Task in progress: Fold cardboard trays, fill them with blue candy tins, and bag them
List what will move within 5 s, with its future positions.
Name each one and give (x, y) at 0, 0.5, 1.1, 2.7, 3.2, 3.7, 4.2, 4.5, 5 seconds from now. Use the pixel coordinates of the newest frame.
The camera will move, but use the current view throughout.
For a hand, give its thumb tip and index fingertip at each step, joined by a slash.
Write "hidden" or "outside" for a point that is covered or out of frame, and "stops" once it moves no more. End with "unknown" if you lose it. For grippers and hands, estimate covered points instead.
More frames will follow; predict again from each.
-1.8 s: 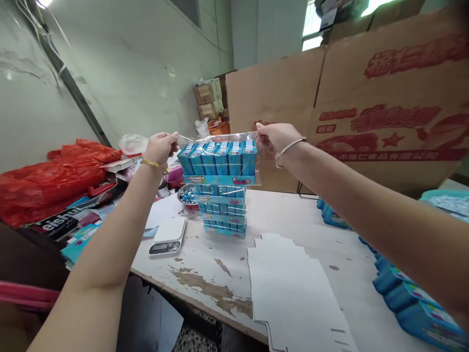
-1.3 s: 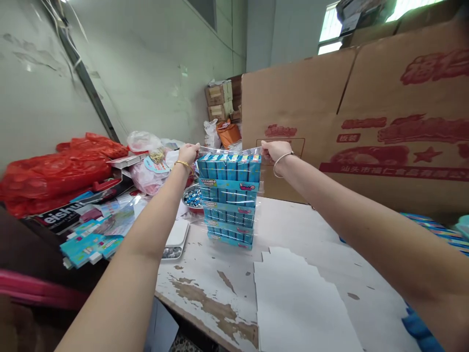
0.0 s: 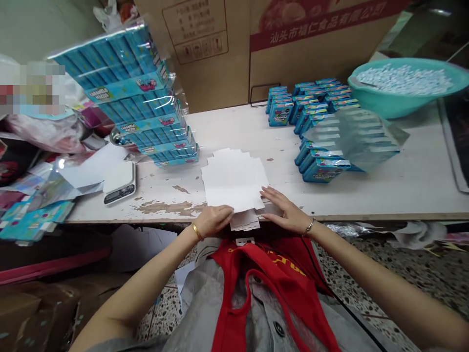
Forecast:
white and blue cardboard tray: (234, 186) (239, 197) (250, 191) (247, 179) (245, 175) (246, 174) (248, 184) (244, 199) (244, 200)
left hand: (231, 215)/(234, 216) (225, 243)/(235, 225) (241, 215)/(242, 220) unknown
right hand: (264, 214)/(258, 193) (267, 214)/(264, 220) (268, 219)/(256, 217) (258, 215)/(248, 203) (258, 209)/(252, 206) (259, 209)/(275, 188) (267, 193)/(256, 179) (261, 202)/(252, 186) (262, 193)/(258, 192)

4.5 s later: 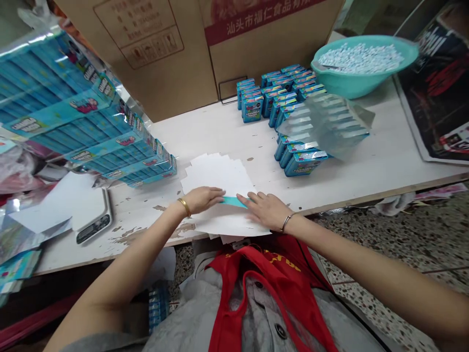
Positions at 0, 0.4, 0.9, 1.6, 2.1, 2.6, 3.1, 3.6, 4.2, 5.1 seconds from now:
white and blue cardboard tray: (231, 213) (232, 213) (234, 212) (231, 200) (228, 201) (227, 203) (226, 204) (229, 202) (228, 200) (231, 189)
left hand: (222, 198)/(225, 193) (222, 198)/(222, 198) (224, 196)/(226, 198) (225, 204)/(227, 192) (229, 217)/(229, 208) (229, 218)/(229, 214) (231, 218)/(230, 213) (241, 212)/(239, 209) (214, 226)/(221, 225) (232, 208)/(229, 193)
right hand: (249, 211)/(237, 196) (249, 202)/(244, 200) (247, 197)/(242, 197) (252, 197)/(256, 202) (249, 211)/(247, 197) (252, 208)/(253, 210) (246, 213)/(253, 211) (251, 218)/(246, 197) (235, 226)/(241, 225) (247, 213)/(243, 201)

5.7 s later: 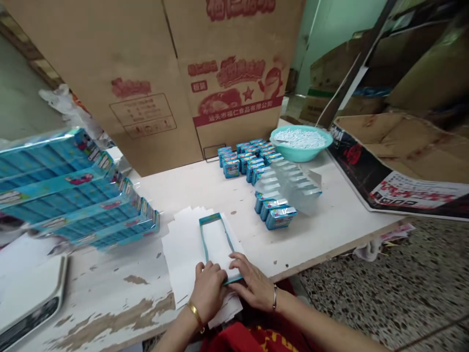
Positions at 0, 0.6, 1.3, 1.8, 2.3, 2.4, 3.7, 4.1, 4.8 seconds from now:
white and blue cardboard tray: (218, 247) (232, 237) (232, 232) (231, 228) (233, 238) (233, 237) (232, 231) stops
bunch of blue candy tins: (231, 165) (231, 165) (229, 162) (224, 166) (235, 213) (235, 212) (230, 201) stops
bunch of blue candy tins: (275, 211) (275, 211) (275, 211) (275, 211) (275, 211) (275, 211) (276, 211) (237, 231) (238, 233)
stack of clear plastic bags: (293, 186) (293, 186) (293, 186) (293, 186) (293, 186) (293, 186) (304, 177) stops
left hand: (230, 282)/(227, 286) (230, 192)/(226, 174) (233, 170)/(233, 152) (229, 172)/(220, 145) (235, 223)/(242, 194) (235, 222)/(241, 193) (282, 231)/(271, 176) (235, 249)/(235, 203) (243, 255)/(247, 216)
right hand: (234, 284)/(228, 270) (247, 250)/(241, 225) unknown

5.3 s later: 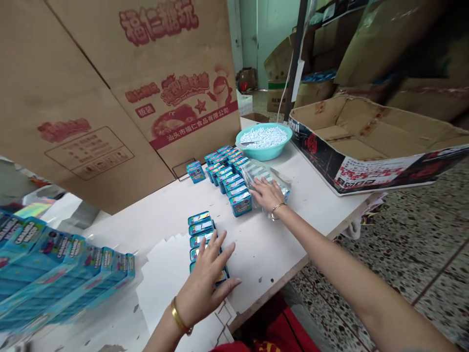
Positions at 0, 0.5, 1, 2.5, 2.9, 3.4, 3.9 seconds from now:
white and blue cardboard tray: (207, 266) (207, 266) (207, 266) (207, 266) (207, 266) (213, 266) (213, 274)
bunch of blue candy tins: (210, 266) (210, 266) (210, 266) (210, 266) (210, 266) (212, 270) (213, 286)
clear plastic bag: hidden (268, 190) (275, 188) (335, 287) (263, 280) (245, 250) (248, 252)
stack of clear plastic bags: (265, 183) (264, 186) (273, 196) stops
left hand: (235, 277)/(237, 243) (253, 281)/(256, 256) (279, 230)/(265, 215) (294, 279)/(289, 292) (212, 273)/(188, 243) (187, 243)/(199, 243) (192, 256)/(202, 248)
right hand: (251, 192)/(250, 185) (269, 182)/(270, 178) (296, 178)/(289, 180) (360, 279)/(348, 259) (277, 269)/(268, 255) (234, 262)/(231, 256) (234, 270)/(224, 260)

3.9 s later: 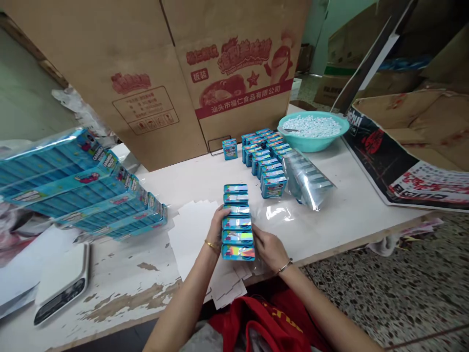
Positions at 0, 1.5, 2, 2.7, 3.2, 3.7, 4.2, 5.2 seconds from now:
white and blue cardboard tray: (237, 231) (201, 331) (214, 334) (211, 319) (201, 305) (199, 300) stops
bunch of blue candy tins: (236, 198) (208, 282) (222, 289) (213, 275) (206, 263) (201, 262) stops
bunch of blue candy tins: (238, 239) outside outside (205, 350) (198, 328) (195, 324) stops
clear plastic bag: (273, 223) (205, 235) (208, 233) (204, 231) (205, 221) (210, 225) (201, 221) (205, 229)
left hand: (226, 210)/(232, 208) (194, 302)/(198, 273) (207, 316)/(206, 268) (201, 293)/(202, 264) (191, 268)/(193, 259) (195, 238)/(196, 241) (189, 238)/(186, 252) (187, 250)/(185, 258)
right hand: (256, 234)/(247, 225) (205, 248)/(203, 248) (211, 248)/(206, 249) (212, 242)/(209, 245) (213, 239)/(206, 243) (231, 243)/(231, 246) (221, 244)/(221, 251) (220, 253)/(222, 259)

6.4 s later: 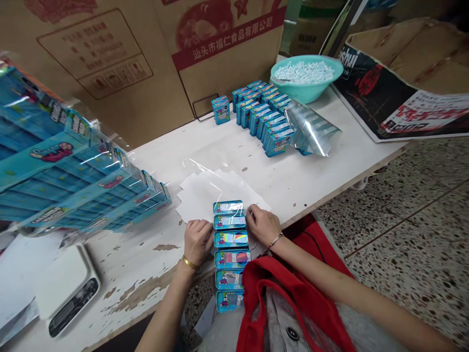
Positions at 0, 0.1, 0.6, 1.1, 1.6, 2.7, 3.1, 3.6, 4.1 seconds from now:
white and blue cardboard tray: (232, 258) (232, 258) (232, 258) (232, 258) (225, 219) (235, 233) (219, 204) (215, 195) (223, 184)
bunch of blue candy tins: (230, 222) (230, 222) (230, 222) (230, 222) (214, 193) (221, 208) (208, 185) (203, 176) (204, 176)
bunch of blue candy tins: (232, 280) (232, 280) (232, 280) (232, 280) (230, 226) (241, 240) (223, 207) (221, 196) (238, 180)
clear plastic bag: (221, 192) (222, 190) (227, 199) (224, 217) (220, 204) (227, 217) (216, 196) (212, 188) (224, 179)
left hand: (215, 228)/(215, 233) (214, 229)/(214, 234) (212, 225)/(213, 229) (213, 267)/(213, 275) (209, 226)/(211, 234) unknown
right hand: (248, 212)/(249, 216) (249, 214)/(249, 218) (247, 222)/(249, 225) (255, 258)/(256, 259) (244, 209)/(246, 214) (256, 259)/(244, 212) (239, 220)/(236, 199) (237, 205)/(237, 203) (259, 182)/(253, 168)

